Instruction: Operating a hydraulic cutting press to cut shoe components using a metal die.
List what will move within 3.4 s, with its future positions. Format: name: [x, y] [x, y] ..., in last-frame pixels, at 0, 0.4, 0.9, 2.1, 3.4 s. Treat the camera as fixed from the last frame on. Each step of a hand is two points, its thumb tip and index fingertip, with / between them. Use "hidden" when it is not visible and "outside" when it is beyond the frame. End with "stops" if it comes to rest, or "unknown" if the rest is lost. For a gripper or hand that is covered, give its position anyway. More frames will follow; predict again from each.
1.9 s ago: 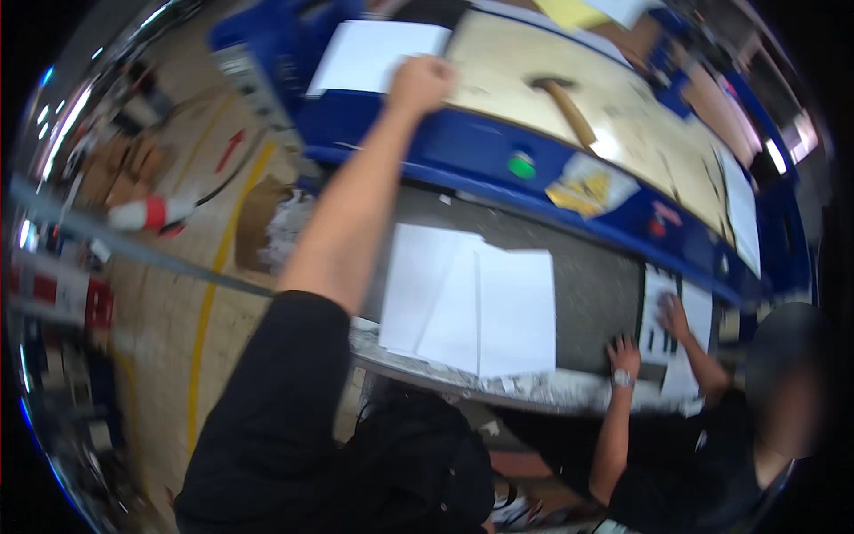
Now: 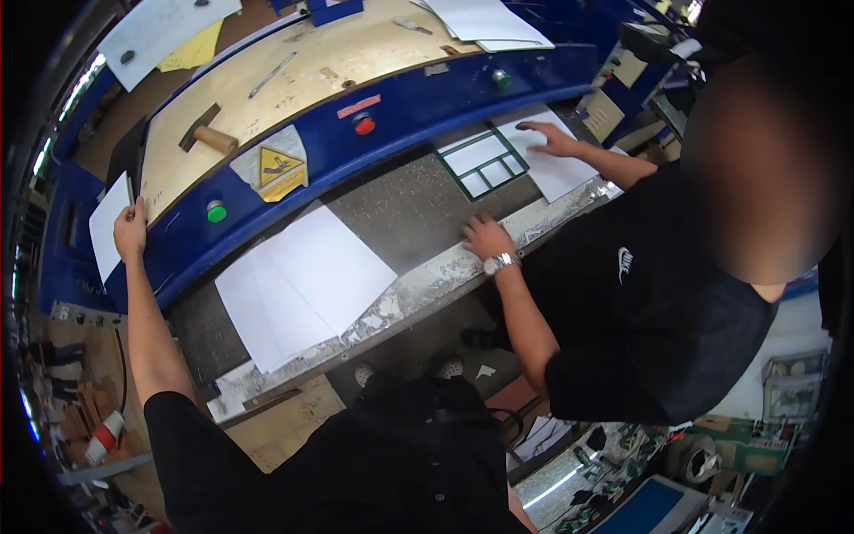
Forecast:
left hand: [133, 206]/[133, 222] [95, 258]/[96, 275] [165, 188]/[166, 202] [156, 181]/[156, 196] [162, 178]/[162, 194]
right hand: [481, 492]/[471, 498] [417, 252]/[412, 248] [543, 218]/[538, 207] [539, 292]/[543, 280] [538, 247]/[544, 241]

